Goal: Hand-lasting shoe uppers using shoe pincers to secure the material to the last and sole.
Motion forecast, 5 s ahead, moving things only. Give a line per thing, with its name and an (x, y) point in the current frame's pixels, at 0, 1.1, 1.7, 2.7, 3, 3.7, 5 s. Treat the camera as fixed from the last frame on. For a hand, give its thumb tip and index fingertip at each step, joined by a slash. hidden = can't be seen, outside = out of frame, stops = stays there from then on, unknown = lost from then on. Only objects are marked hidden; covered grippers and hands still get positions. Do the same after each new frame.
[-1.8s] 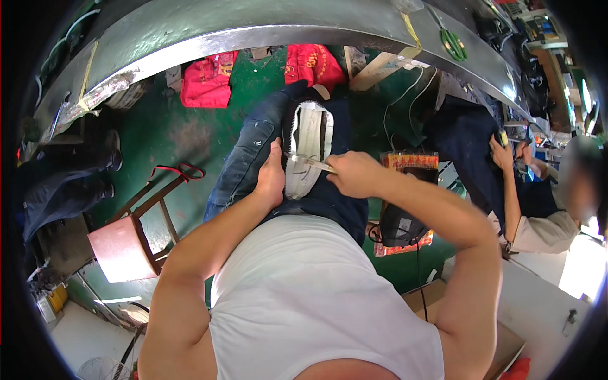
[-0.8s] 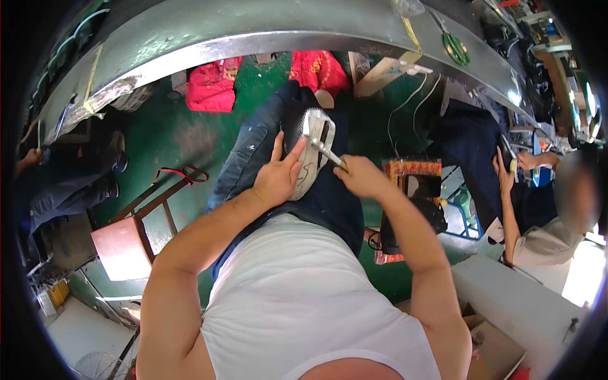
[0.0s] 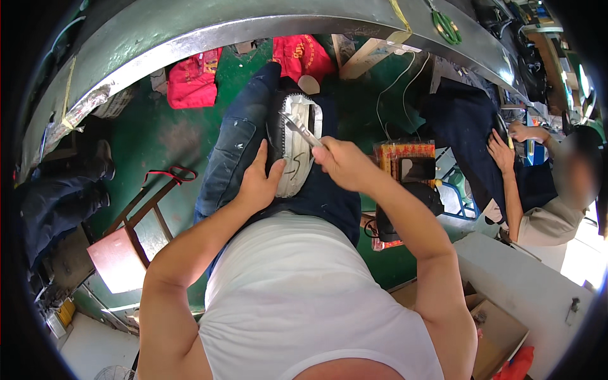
metal shoe pincers: (307, 136) (344, 154) (322, 167) (328, 168) (316, 154) (324, 144) (318, 116)
black ankle boot on last: (295, 144) (285, 151) (302, 148) (308, 148) (302, 146) stops
left hand: (282, 163)/(262, 143) (305, 123)/(290, 104) (282, 160)/(280, 157) (296, 171)/(293, 170) (278, 148)/(277, 135) (295, 149)/(277, 118) (294, 152)/(275, 118)
right hand: (314, 151)/(325, 157) (333, 180)/(332, 167) (335, 196)/(332, 194) (348, 191)/(349, 176) (336, 171)/(353, 169) (334, 160)/(341, 150) (323, 131)/(335, 146)

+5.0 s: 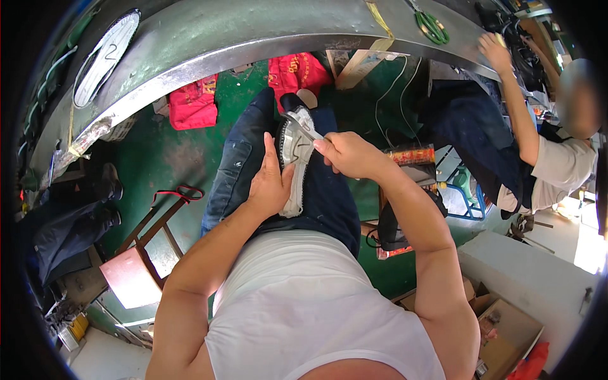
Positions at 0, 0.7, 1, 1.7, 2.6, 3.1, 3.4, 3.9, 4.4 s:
metal shoe pincers: (310, 132) (308, 170) (333, 165) (324, 158) (323, 145) (325, 160) (328, 158) (317, 163) (311, 179)
black ankle boot on last: (295, 160) (296, 159) (279, 153) outside outside outside outside outside hidden
black ankle boot on last: hidden hidden hidden outside outside (150, 11) (259, 154) (272, 158) (274, 174)
left hand: (290, 169)/(270, 137) (290, 191)/(271, 147) (275, 122)/(282, 126) outside outside (116, 40)/(140, 26) (256, 183)/(228, 136) (279, 120)/(265, 104) (268, 153)/(239, 108)
right hand: (316, 146)/(330, 160) (315, 184)/(325, 183) (337, 172)/(328, 183) (330, 159)/(318, 175) (331, 139)/(317, 160) (332, 158)/(318, 177) (336, 157)/(320, 174) (316, 185)/(313, 180) (318, 201)/(310, 197)

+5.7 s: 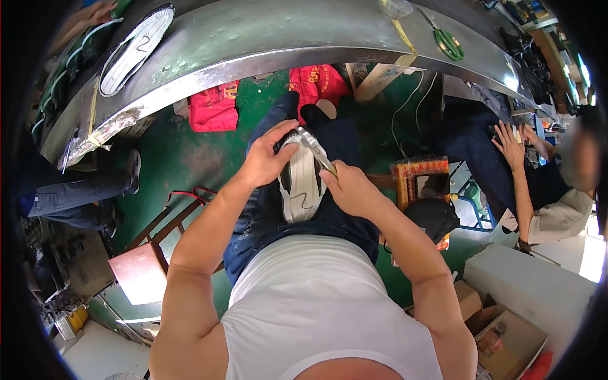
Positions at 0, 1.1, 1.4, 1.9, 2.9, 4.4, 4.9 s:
metal shoe pincers: (321, 156) (326, 187) (325, 185) (336, 186) (326, 148) (362, 178) (349, 188)
black ankle boot on last: (302, 176) (319, 170) (315, 169) (318, 163) (316, 169) (301, 150) (322, 171)
left hand: (294, 145)/(295, 124) (305, 196)/(289, 164) (281, 166)/(291, 162) (295, 164)/(291, 154) (309, 182)/(311, 158) (315, 130)/(307, 92) (303, 182)/(305, 170)
right hand: (328, 168)/(332, 169) (350, 203)/(351, 188) (338, 198)/(341, 191) (351, 204)/(354, 193) (334, 160)/(340, 162) (355, 199)/(353, 191) (360, 211)/(357, 202)

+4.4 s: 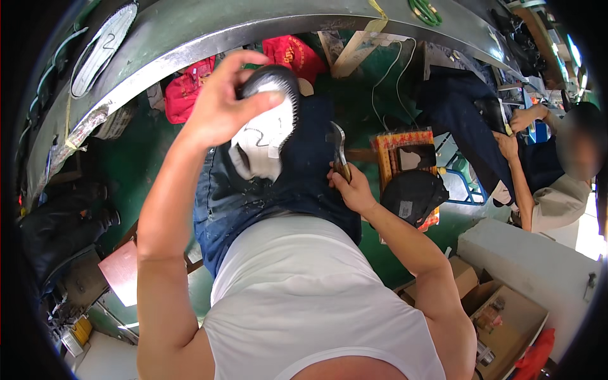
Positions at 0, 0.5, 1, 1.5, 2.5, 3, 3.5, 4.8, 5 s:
metal shoe pincers: (340, 152) (325, 162) (322, 159) (315, 165) (306, 118) (309, 120) (313, 158) (321, 154) (323, 153)
black ankle boot on last: (264, 123) (296, 145) (301, 145) (294, 137) (299, 139) (298, 141) (296, 145) outside outside
left hand: (276, 100)/(267, 62) (275, 160)/(275, 146) (281, 165)/(283, 155) (289, 150)/(279, 120) (289, 149)/(299, 124) (293, 155)/(268, 122) (289, 172)/(268, 128) outside outside
right hand: (334, 174)/(332, 166) (339, 186)/(336, 176) (340, 177)/(349, 176) (317, 180)/(322, 179) (319, 121)/(327, 135) (319, 133)/(334, 142) (318, 168)/(330, 167) (329, 153)/(317, 171) (329, 154)/(319, 171)

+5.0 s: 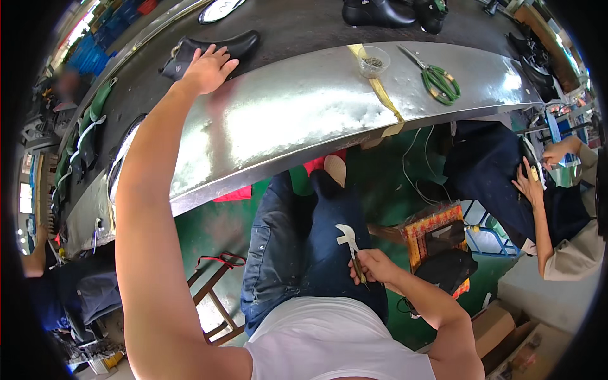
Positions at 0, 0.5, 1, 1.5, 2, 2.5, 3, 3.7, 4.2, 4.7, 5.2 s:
metal shoe pincers: (353, 250) (356, 250) (350, 247) (356, 245) (354, 246) (355, 249) (333, 265) (316, 242) (336, 259) (325, 233) (361, 214)
black ankle boot on last: (207, 55) (201, 72) (201, 72) (201, 72) (201, 72) hidden hidden hidden hidden hidden hidden
black ankle boot on last: (122, 157) (134, 157) (135, 159) (144, 171) (160, 214) (303, 251) (299, 269) (296, 263) (302, 262) (308, 257) (329, 257)
left hand: (233, 65)/(224, 53) (144, 146)/(125, 122) (146, 131)/(130, 124) (145, 212)/(132, 197) (184, 233)/(173, 215) (306, 248)/(279, 236) (291, 237)/(286, 209) (287, 227)/(290, 212) (300, 225)/(301, 208) (306, 240)/(292, 214) (330, 268)/(326, 240)
right hand: (359, 251)/(351, 265) (361, 249)/(354, 265) (356, 245)/(350, 261) (361, 243)/(355, 259) (360, 246)/(353, 261) (353, 269)/(348, 258) (338, 289)/(333, 280) (321, 259)/(327, 253) (335, 276)/(342, 273) (329, 248)/(337, 254) (352, 246)/(353, 224)

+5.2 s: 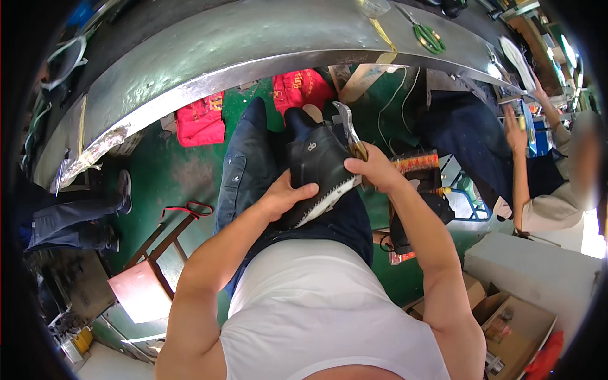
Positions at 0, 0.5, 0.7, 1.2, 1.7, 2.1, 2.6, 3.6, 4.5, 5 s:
metal shoe pincers: (351, 136) (373, 161) (336, 189) (336, 161) (322, 175) (361, 177) (382, 171) (315, 108) (363, 112) (353, 161)
black ankle boot on last: (318, 176) (285, 175) (275, 179) (275, 180) (277, 179) (280, 180) (276, 178) (275, 180) stops
twisted beige string: hidden (292, 168) (292, 168) (292, 168) (293, 168) (317, 174) (278, 146) (292, 145) (325, 159) (318, 190)
left hand: (319, 188)/(311, 167) (284, 202)/(284, 153) (272, 202)/(273, 160) (267, 197)/(268, 152) (277, 199)/(277, 159) (283, 200)/(282, 163) (277, 198)/(274, 158) (278, 203)/(276, 161) stops
right hand: (343, 164)/(340, 149) (369, 189)/(368, 179) (359, 208)/(354, 201) (346, 183)/(349, 178) (344, 189)/(338, 173) (392, 185)/(394, 176) (388, 195)/(382, 188) (297, 119)/(300, 117) (342, 133)/(347, 125) (344, 190)/(334, 187)

